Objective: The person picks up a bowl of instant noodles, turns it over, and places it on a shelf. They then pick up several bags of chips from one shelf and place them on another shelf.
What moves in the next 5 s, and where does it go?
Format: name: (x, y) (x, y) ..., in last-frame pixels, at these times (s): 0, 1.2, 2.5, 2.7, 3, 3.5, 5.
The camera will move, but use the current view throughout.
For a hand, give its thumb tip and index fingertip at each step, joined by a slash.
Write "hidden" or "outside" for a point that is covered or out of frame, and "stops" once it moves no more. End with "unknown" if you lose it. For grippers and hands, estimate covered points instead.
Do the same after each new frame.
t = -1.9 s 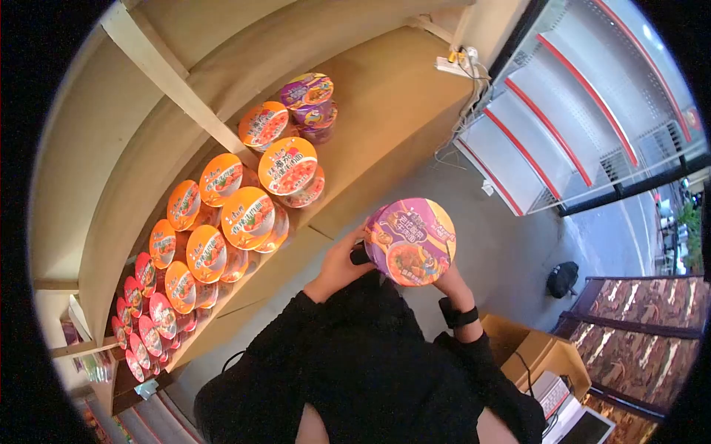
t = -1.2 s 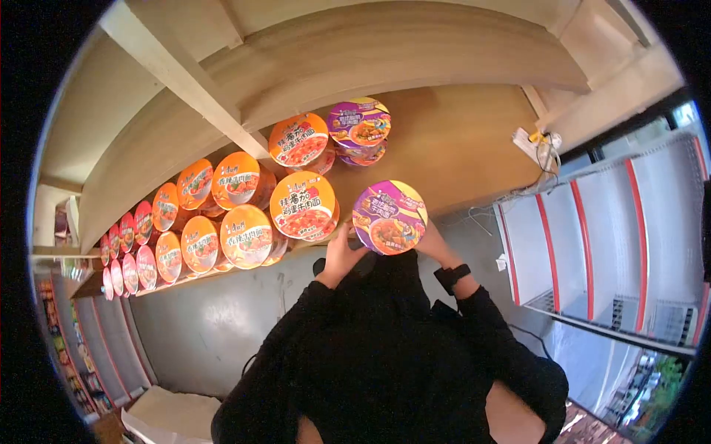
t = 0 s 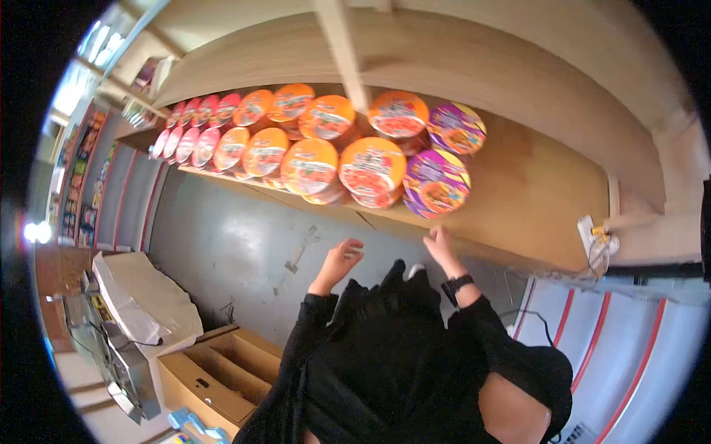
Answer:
stack of purple and orange instant noodle bowls: hidden (132, 96) (132, 96) (132, 96) (132, 96) (131, 96) (128, 224)
left hand: (361, 256)/(359, 246) (199, 280)/(199, 277) (139, 189)/(140, 187) (135, 165)/(135, 162) (126, 136)/(127, 132) (138, 104)/(137, 101) (137, 221)/(141, 206)
right hand: (424, 240)/(431, 231) (207, 258)/(208, 257) (142, 192)/(143, 192) (139, 174)/(140, 174) (141, 164)/(142, 164) (142, 164)/(144, 162) (136, 234)/(144, 240)

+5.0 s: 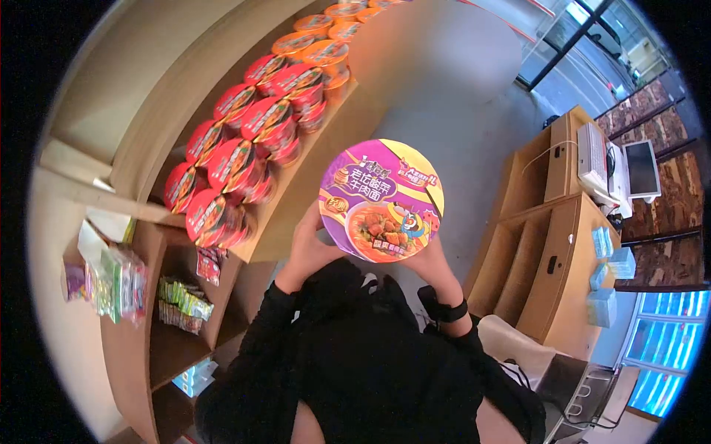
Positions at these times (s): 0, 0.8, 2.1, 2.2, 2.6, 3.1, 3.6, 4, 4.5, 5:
stack of purple and orange instant noodle bowls: (381, 201) (454, 48) outside outside outside outside outside stops
left hand: (356, 243)/(335, 196) (426, 84)/(421, 56) (461, 12)/(450, 2) (458, 10)/(445, 1) (437, 4)/outside (419, 8)/(403, 3) (417, 5)/(400, 2) (431, 10)/(423, 10) (455, 51)/(447, 54) (466, 102)/(459, 108)
right hand: (385, 253)/(407, 203) (439, 98)/(448, 84) (468, 18)/(468, 13) (465, 16)/(463, 12) (441, 6)/(435, 1) (421, 4)/(411, 1) (402, 1)/outside (409, 1)/outside (445, 35)/(442, 37) (462, 78)/(460, 83)

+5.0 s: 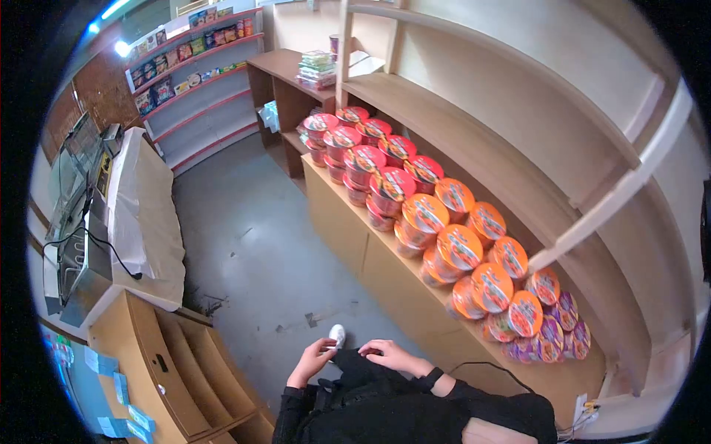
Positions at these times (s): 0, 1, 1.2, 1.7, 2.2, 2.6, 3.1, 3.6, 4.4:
stack of purple instant noodle bowls: (337, 47) (337, 47) (337, 47) (337, 47) (337, 47) (341, 50) (338, 47) (305, 49) (284, 125)
left hand: (335, 351)/(335, 343) (228, 191)/(230, 189) (225, 167)/(228, 166) (253, 119)/(255, 118) (282, 68)/(285, 63) (332, 61)/(333, 55) (333, 57)/(333, 52) (295, 56)/(297, 50) (276, 130)/(298, 130)
right hand: (367, 357)/(361, 352) (241, 182)/(239, 181) (242, 162)/(241, 161) (258, 125)/(258, 124) (280, 116)/(281, 116) (292, 118)/(295, 118) (272, 114)/(276, 114) (268, 117)/(273, 118) (243, 144)/(254, 144)

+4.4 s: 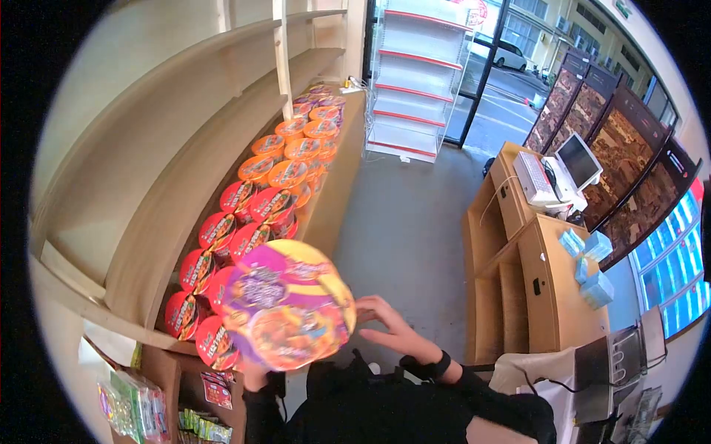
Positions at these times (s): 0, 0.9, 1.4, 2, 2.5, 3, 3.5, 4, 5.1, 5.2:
stack of purple instant noodle bowls: (287, 306) (358, 136) (376, 99) (376, 79) (360, 81) (350, 78) (347, 76) (343, 80) (365, 80) (365, 80)
left hand: (289, 342)/(267, 315) (354, 197)/(341, 187) (372, 144)/(360, 136) (374, 116)/(366, 113) (364, 113)/(353, 108) (359, 114)/(346, 111) (355, 112)/(341, 112) (364, 115)/(354, 116) (428, 187)/(425, 196) (431, 192)/(428, 202)
right hand: (361, 339)/(350, 312) (372, 201)/(385, 179) (383, 152)/(389, 140) (385, 120)/(386, 114) (375, 117)/(372, 110) (360, 108)/(351, 106) (352, 113)/(342, 110) (348, 113)/(341, 111) (404, 175)/(402, 182) (409, 183)/(408, 191)

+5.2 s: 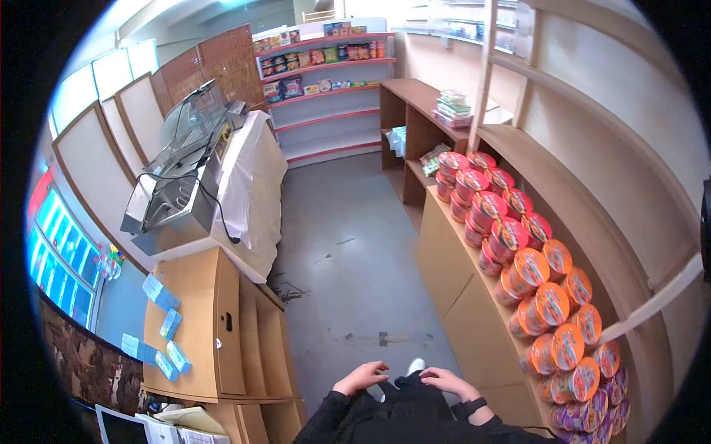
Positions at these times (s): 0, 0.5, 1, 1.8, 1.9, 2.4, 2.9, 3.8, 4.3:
left hand: (389, 377)/(387, 369) (356, 290)/(357, 285) (341, 247)/(342, 246) (303, 175)/(304, 176) (302, 175)/(304, 177) (300, 149)/(300, 151) (295, 133)/(295, 133) (287, 74)/(287, 72) (263, 70)/(255, 70)
right hand: (423, 381)/(419, 376) (380, 287)/(379, 286) (352, 244)/(351, 245) (313, 165)/(312, 167) (311, 166)/(310, 168) (310, 133)/(309, 134) (310, 124)/(309, 126) (315, 96)/(315, 96) (312, 91)/(312, 92)

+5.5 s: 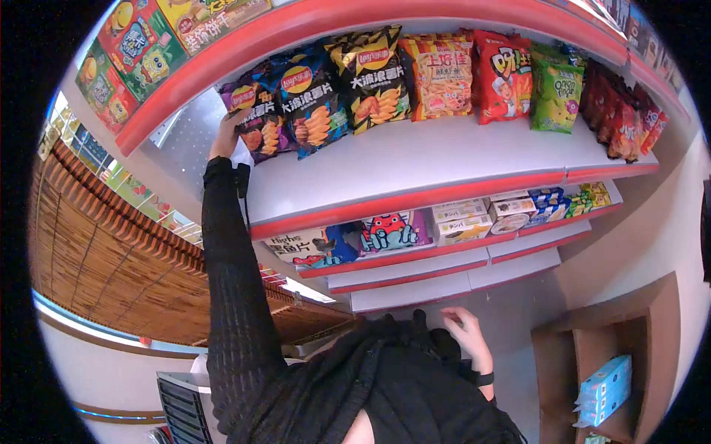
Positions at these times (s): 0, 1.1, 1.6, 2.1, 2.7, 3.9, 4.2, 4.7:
purple and black chip bag: hidden (247, 146) (636, 358) outside hidden hidden hidden hidden
purple and black chip bag: (257, 118) (333, 184) (611, 385) outside hidden hidden hidden hidden
left hand: (246, 110)/(248, 105) (283, 195)/(275, 154) (615, 380)/(621, 365) outside unknown
right hand: (445, 320)/(444, 311) (525, 386)/(524, 378) (577, 436)/(586, 430) outside unknown

